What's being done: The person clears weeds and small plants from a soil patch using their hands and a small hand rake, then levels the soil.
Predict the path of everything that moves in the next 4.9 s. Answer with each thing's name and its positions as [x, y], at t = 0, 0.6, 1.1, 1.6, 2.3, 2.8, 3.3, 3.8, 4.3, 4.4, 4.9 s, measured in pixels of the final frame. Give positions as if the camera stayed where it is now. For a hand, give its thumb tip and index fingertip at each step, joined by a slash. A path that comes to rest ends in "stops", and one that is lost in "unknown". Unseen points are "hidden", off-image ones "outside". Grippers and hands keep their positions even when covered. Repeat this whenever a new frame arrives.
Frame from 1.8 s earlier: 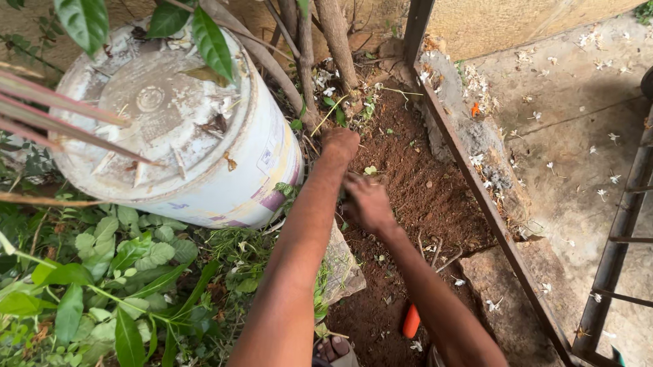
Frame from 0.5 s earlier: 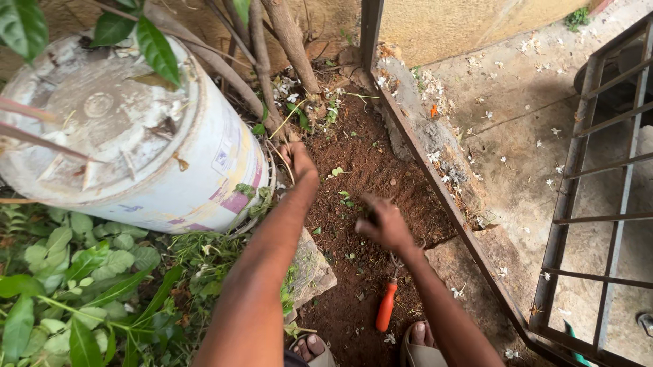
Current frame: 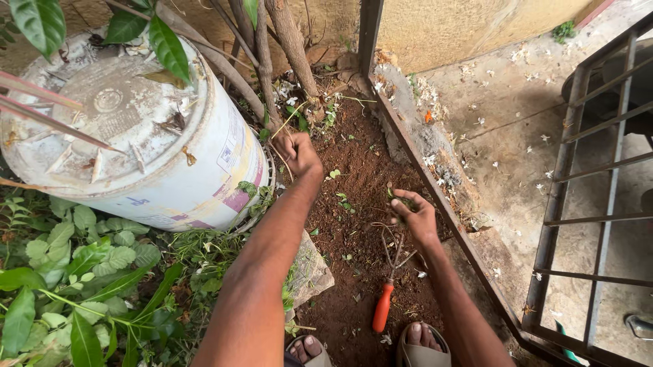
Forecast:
bunch of green weeds and long stems: [392, 196] [387, 206] [422, 204] [414, 197] [416, 211] [385, 228] [345, 231] [403, 207] [376, 205] [373, 202] [345, 197]
left hand: [273, 141]/[266, 133] [392, 170]/[384, 181] [404, 186]/[397, 195] [409, 161]/[419, 188] [421, 215]/[422, 208] [391, 234]/[394, 228] [350, 235]/[354, 225] [402, 214]/[406, 192] [386, 201]/[387, 192] [385, 194]/[374, 178] [357, 194]/[356, 187]
right hand: [396, 203]/[393, 195] [394, 211]/[391, 204] [462, 196]/[430, 183] [461, 193]/[422, 173] [479, 210]/[481, 207] [460, 224]/[459, 221] [486, 201]/[485, 196] [439, 204]/[435, 203] [422, 202]/[421, 184] [402, 213]/[404, 194] [368, 198]/[358, 190]

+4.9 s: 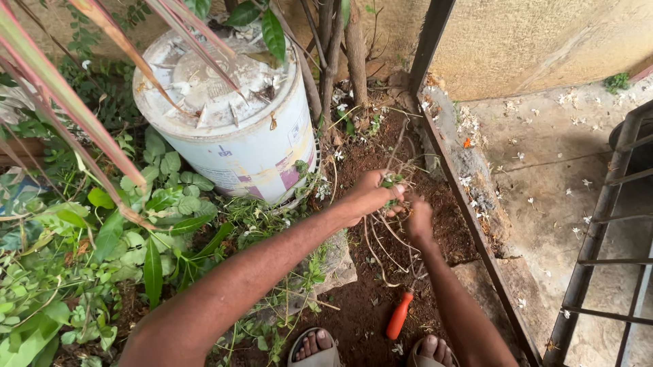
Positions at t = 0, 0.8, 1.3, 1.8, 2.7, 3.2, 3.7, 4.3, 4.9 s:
bunch of green weeds and long stems: [391, 194] [367, 181] [192, 234] hidden hidden hidden hidden hidden hidden
left hand: [403, 191]/[402, 187] [375, 169]/[354, 162] [181, 198]/[198, 189] [85, 267]/[18, 226] [79, 295]/[52, 246] [125, 277]/[69, 223] [293, 261]/[298, 213] [385, 200]/[386, 185] [383, 185]/[384, 189]
right hand: [407, 209]/[399, 200] [382, 184]/[383, 173] [195, 237]/[188, 208] [94, 298]/[57, 232] [129, 366]/[86, 309] [486, 198]/[489, 193] [500, 216]/[505, 204] [482, 202]/[478, 193] [494, 225]/[487, 217]

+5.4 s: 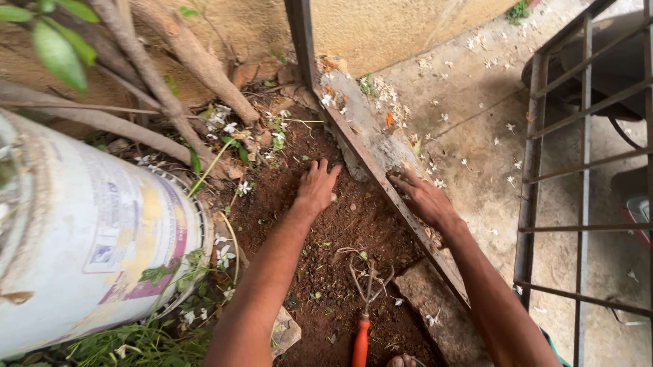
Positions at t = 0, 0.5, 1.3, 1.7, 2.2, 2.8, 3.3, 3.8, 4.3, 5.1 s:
clump of dry brown leaves and roots: [400, 177] [400, 177] [419, 203] [414, 185] [357, 195] [198, 343] outside outside outside outside
left hand: [326, 195]/[334, 167] [307, 181]/[311, 187] [358, 206]/[362, 205] [378, 182]/[381, 172] [351, 210]/[347, 204] outside outside outside outside/[163, 279] [246, 226]/[238, 180]
right hand: [407, 193]/[388, 178] [415, 195]/[410, 194] [429, 207]/[427, 203] [427, 188]/[427, 190] [366, 210]/[360, 210] [334, 236]/[327, 214] [338, 228]/[331, 222] [361, 224]/[357, 222] [393, 192]/[396, 179] [298, 223]/[295, 219]

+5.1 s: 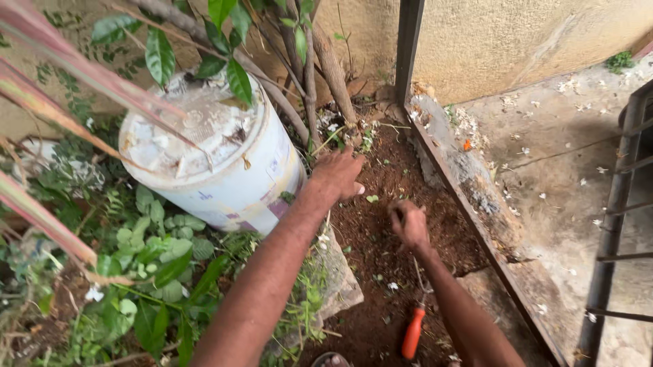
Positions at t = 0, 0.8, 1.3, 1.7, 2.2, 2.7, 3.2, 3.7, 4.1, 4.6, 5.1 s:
small handful of brown plant debris: hidden hidden hidden hidden hidden [348, 203] [409, 179] [380, 196] [380, 217] [384, 225] [272, 274]
left hand: [361, 193]/[362, 159] [348, 200]/[341, 184] [336, 200]/[327, 192] [340, 199]/[330, 193] [338, 197]/[329, 190] [339, 196]/[329, 191] [409, 150]/[426, 158] [386, 190]/[390, 179] [360, 189]/[387, 190] [377, 212]/[390, 208] [264, 271]/[276, 248]
right hand: [390, 213]/[387, 209] [328, 221]/[329, 207] [326, 219]/[326, 212] [332, 205]/[328, 204] [319, 228]/[328, 210] [347, 206]/[346, 203] [404, 177]/[404, 169] [374, 228]/[371, 199] [383, 236]/[385, 194] [392, 243]/[373, 196] [403, 272]/[379, 231]

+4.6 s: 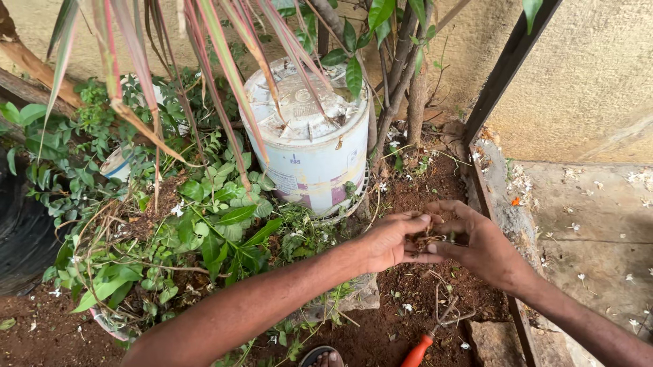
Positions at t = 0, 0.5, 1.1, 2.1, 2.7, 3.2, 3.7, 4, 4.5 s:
small handful of brown plant debris: [428, 232] [330, 231] hidden hidden hidden hidden hidden hidden hidden
thin dry twig: hidden hidden hidden hidden hidden [427, 221] [492, 242] [462, 255] [449, 232]
left hand: [426, 220]/[435, 222] [329, 225]/[338, 214] [142, 215]/[142, 185] [370, 205]/[374, 195] [373, 193]/[382, 176] [421, 232]/[433, 201] [461, 248]/[464, 256] [464, 250]/[469, 259] [439, 246]/[445, 252]
right hand: [434, 246]/[428, 203] [430, 282]/[416, 242] [385, 260]/[386, 247] [393, 216]/[391, 213] [390, 222]/[381, 216] [431, 243]/[427, 247] [534, 253]/[534, 244] [471, 262]/[470, 259] [435, 289]/[456, 273]

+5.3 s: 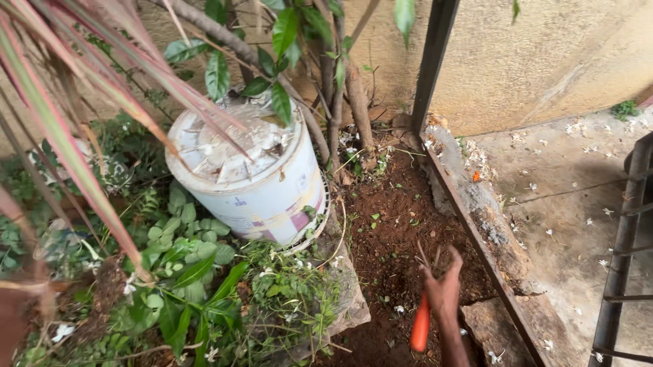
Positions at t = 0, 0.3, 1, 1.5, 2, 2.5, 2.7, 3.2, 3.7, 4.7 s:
orange-handled hand rake: [426, 296] [426, 308] [422, 234] [421, 255] [402, 166] [388, 193] [390, 191] [395, 252] [435, 315] outside
left hand: [58, 323]/[73, 288] [64, 324]/[80, 274] [353, 137]/[349, 84] [331, 134]/[326, 92] [307, 139]/[289, 113] [306, 143]/[289, 112] [307, 144]/[288, 114] [292, 130]/[298, 116] [271, 249]/[276, 183] outside
right hand: [426, 269]/[451, 251] [417, 292]/[434, 282] [412, 251]/[415, 257] [414, 264]/[420, 270] [399, 172]/[404, 171] [384, 191]/[397, 186] [387, 201]/[399, 192] [392, 263]/[407, 252] [426, 326]/[444, 324] outside

